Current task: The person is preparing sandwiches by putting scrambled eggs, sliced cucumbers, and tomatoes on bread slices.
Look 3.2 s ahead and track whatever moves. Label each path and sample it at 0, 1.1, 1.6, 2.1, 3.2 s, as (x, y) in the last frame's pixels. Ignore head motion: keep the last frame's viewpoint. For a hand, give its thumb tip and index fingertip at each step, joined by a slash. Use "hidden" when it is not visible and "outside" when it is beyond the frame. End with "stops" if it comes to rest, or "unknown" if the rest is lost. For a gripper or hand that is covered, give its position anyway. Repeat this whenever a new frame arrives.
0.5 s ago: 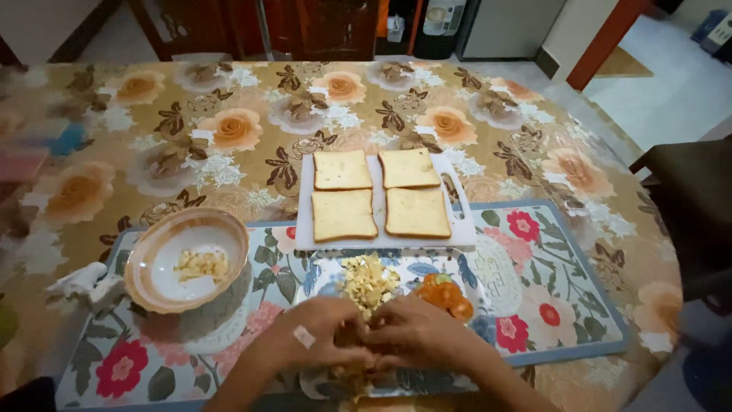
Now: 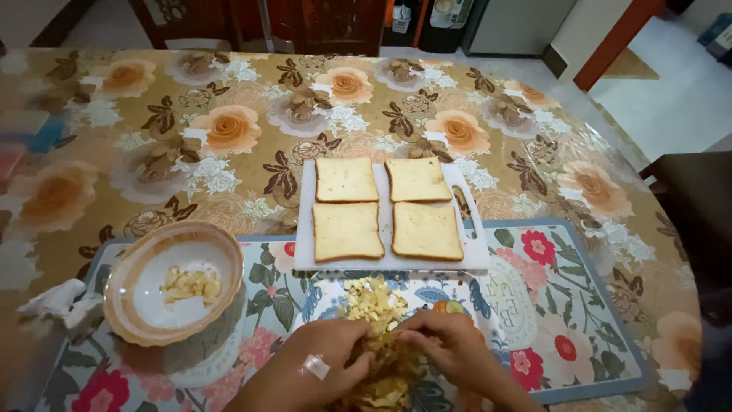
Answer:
piece of cooked egg: (382, 341) (339, 223) (344, 211) (341, 210) (338, 223)
left hand: (371, 360)/(366, 343) (325, 203)/(319, 202) (321, 201)/(317, 201) (320, 198)/(315, 202) (334, 199)/(323, 215)
right hand: (405, 337)/(403, 335) (357, 210)/(360, 201) (370, 205)/(370, 198) (367, 216)/(366, 208) (342, 219)/(338, 223)

